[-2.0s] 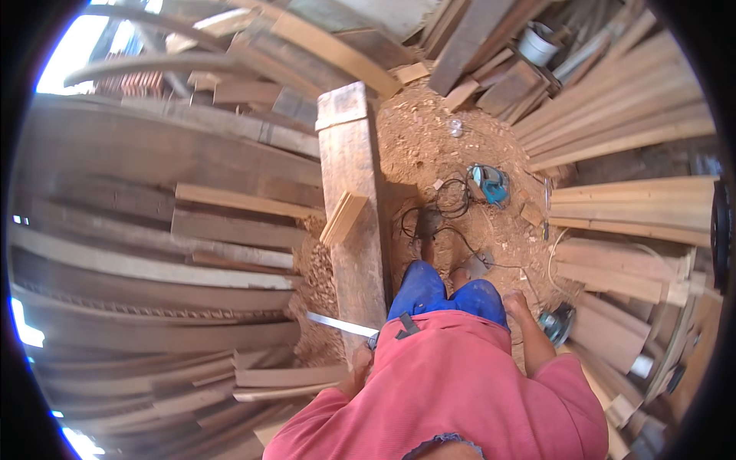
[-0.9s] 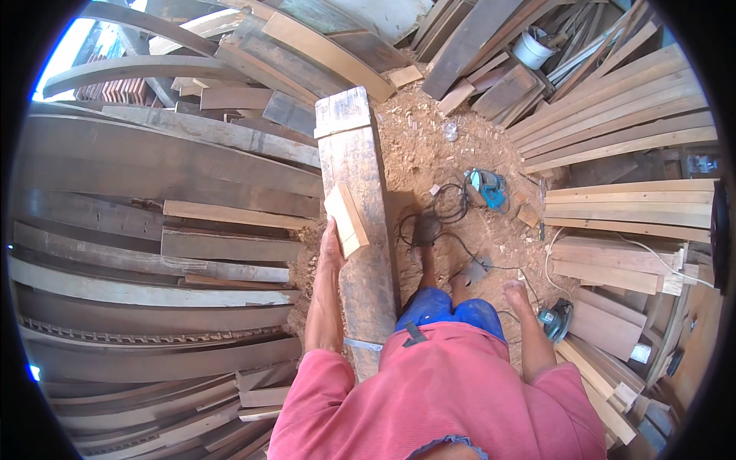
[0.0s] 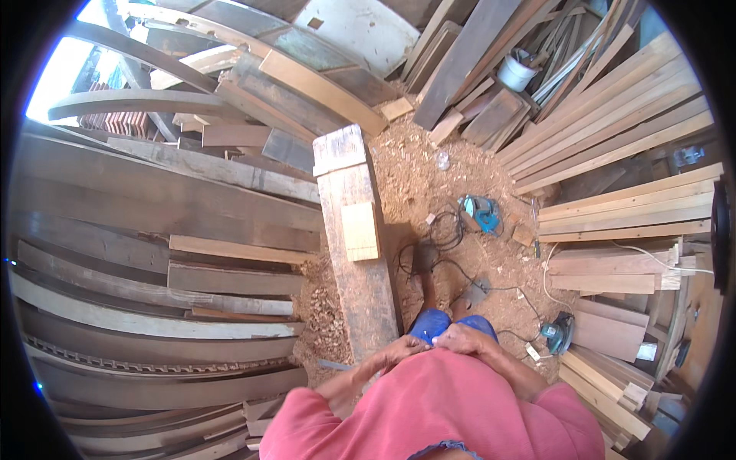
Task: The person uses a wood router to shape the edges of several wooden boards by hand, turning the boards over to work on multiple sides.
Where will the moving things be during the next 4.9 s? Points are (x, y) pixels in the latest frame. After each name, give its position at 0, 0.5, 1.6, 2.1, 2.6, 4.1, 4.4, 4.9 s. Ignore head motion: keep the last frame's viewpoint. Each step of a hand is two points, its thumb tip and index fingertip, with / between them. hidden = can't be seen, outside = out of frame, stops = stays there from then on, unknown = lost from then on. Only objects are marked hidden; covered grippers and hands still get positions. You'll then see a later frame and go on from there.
small wooden block: (360, 231) (360, 231) (360, 231) (360, 231) (360, 231) (359, 191) (363, 187) (340, 195)
left hand: (428, 345)/(431, 351) (434, 322)/(434, 328) (464, 307)/(459, 311) (468, 319)/(461, 321) (443, 307)/(444, 305) (379, 203)/(353, 182) (359, 188)/(349, 175) (343, 184)/(333, 172)
right hand: (439, 339)/(446, 347) (441, 323)/(451, 328) (469, 318)/(475, 328) (467, 321)/(469, 330) (472, 316)/(469, 330) (493, 301)/(491, 311) (505, 263)/(502, 270) (500, 225)/(492, 230)

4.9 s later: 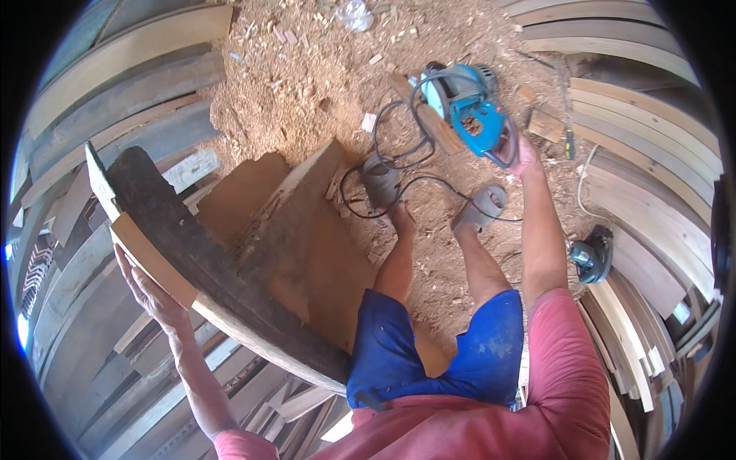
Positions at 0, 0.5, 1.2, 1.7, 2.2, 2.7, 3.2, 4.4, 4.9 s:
small wooden block: (153, 260) (160, 253) (150, 250) (135, 304) (135, 304) (159, 241) (157, 229) (155, 242) (160, 247)
blue wood router: (465, 103) (450, 105) hidden hidden hidden (143, 459) (170, 398) (116, 375) (98, 368)
left hand: (131, 269)/(119, 242) (141, 257)/(125, 234) (164, 222)/(142, 203) (364, 403)/(367, 399) (451, 367)/(456, 351) (169, 228)/(161, 208) (172, 223)/(161, 198) (158, 234)/(163, 205) (158, 233)/(161, 204)
right hand: (506, 115)/(491, 122) (474, 115)/(471, 111) outside outside outside (273, 430)/(268, 402) (271, 379)/(266, 365) (226, 350)/(215, 335) (198, 337)/(182, 323)

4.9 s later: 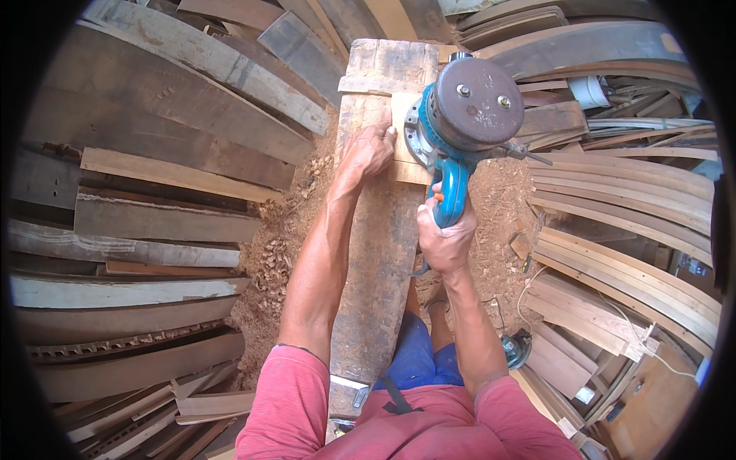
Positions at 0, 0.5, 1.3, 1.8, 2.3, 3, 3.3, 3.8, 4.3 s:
small wooden block: (404, 138) (403, 129) (405, 144) (406, 142) (407, 122) (408, 144) (408, 141) (411, 129) (408, 136)
blue wood router: (462, 121) (457, 150) (461, 111) (460, 90) (452, 163) (464, 92) (462, 69) (446, 202) (458, 60)
right hand: (424, 208)/(435, 188) (417, 239)/(429, 221) (425, 197)/(435, 178) (427, 173)/(437, 153) (414, 249)/(425, 231) (428, 175)/(438, 158) (435, 149)/(440, 136) (405, 275)/(418, 258) (439, 136)/(444, 117)

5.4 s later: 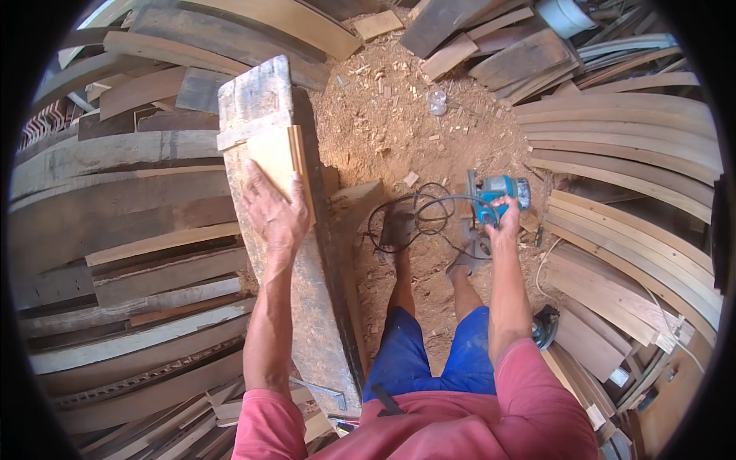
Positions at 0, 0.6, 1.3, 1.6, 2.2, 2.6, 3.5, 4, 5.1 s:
small wooden block: (279, 172) (268, 172) (265, 164) (333, 223) outside outside outside (429, 445) (361, 433)
left hand: (296, 175)/(242, 161) (278, 183)/(234, 165) (296, 190)/(234, 166) (346, 257)/(282, 181) outside outside/(437, 445) outside (397, 453)/(390, 375) (350, 443)/(314, 391)
right hand: (504, 194)/(503, 201) (497, 202)/(493, 201) (486, 234)/(488, 232) (492, 263)/(492, 253) outside outside outside outside/(537, 420) (425, 459)/(415, 427)

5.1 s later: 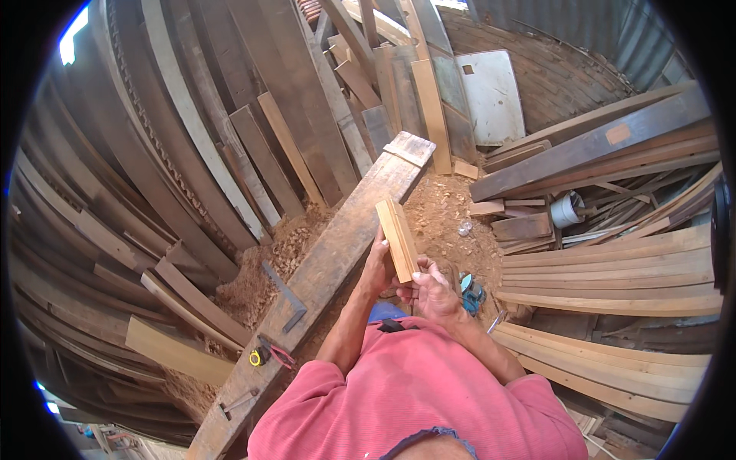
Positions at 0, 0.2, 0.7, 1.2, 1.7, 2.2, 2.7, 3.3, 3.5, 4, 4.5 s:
small wooden block: (398, 240) (374, 240) (296, 271) (273, 302) (283, 314) (271, 356) (248, 373) (244, 375) (244, 377) (248, 377) (250, 373)
metal try square: (287, 297) (287, 297) (287, 297) (287, 297) (287, 297) (287, 297) (287, 297) (282, 298) (271, 313) (277, 314) (279, 313)
left hand: (388, 242)/(390, 217) (364, 242)/(381, 230) (286, 273)/(307, 262) (263, 299)/(283, 289) (268, 315)/(288, 300) (266, 350)/(269, 347) (260, 373)/(238, 382) (264, 374)/(240, 374) (264, 378)/(240, 378) (265, 374)/(243, 379) (270, 370)/(248, 377)
right hand: (416, 274)/(417, 260) (393, 276)/(395, 260) (321, 299)/(319, 288) (310, 312)/(311, 309) (350, 317)/(350, 314) (368, 321)/(370, 318) (341, 312)/(342, 304) (323, 312)/(319, 296) (313, 323)/(310, 307) (320, 325)/(316, 311) (392, 299)/(396, 298)

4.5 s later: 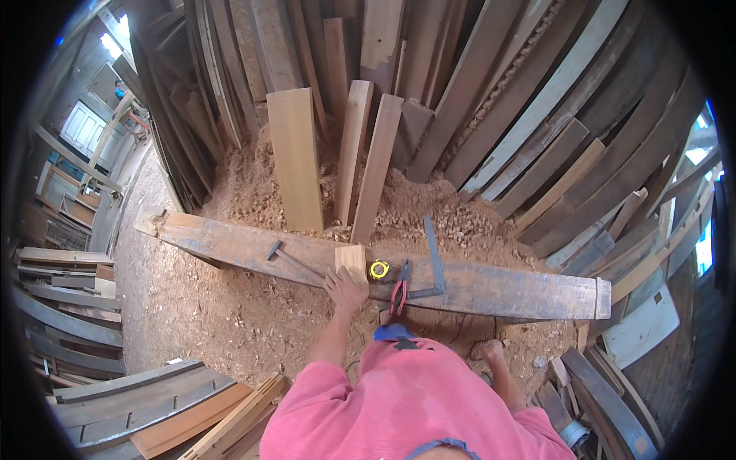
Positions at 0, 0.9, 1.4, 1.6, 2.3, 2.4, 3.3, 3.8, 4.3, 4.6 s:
metal try square: (436, 267) (436, 267) (436, 262) (434, 261) (437, 272) (436, 273) (423, 287) stops
long light wooden board: (353, 152) (353, 152) (353, 152) (353, 152) (351, 148) (352, 147) (416, 147) (488, 177) (525, 290) (514, 327)
left hand: (365, 284)/(340, 263) (409, 289)/(413, 264) (365, 173)/(349, 154) (360, 158)/(341, 142) (362, 136)/(339, 125) (364, 139)/(341, 128) (399, 172)/(405, 128) (466, 189)/(497, 140) (470, 271)/(478, 258) (471, 312)/(472, 301)
right hand: (481, 350)/(482, 352) (466, 316)/(470, 315) (434, 300)/(460, 301) (427, 306)/(459, 303) (426, 315)/(457, 308) (426, 316)/(459, 309) (431, 132)/(437, 140) (425, 217)/(449, 204) (527, 295)/(519, 289) (517, 328)/(510, 322)

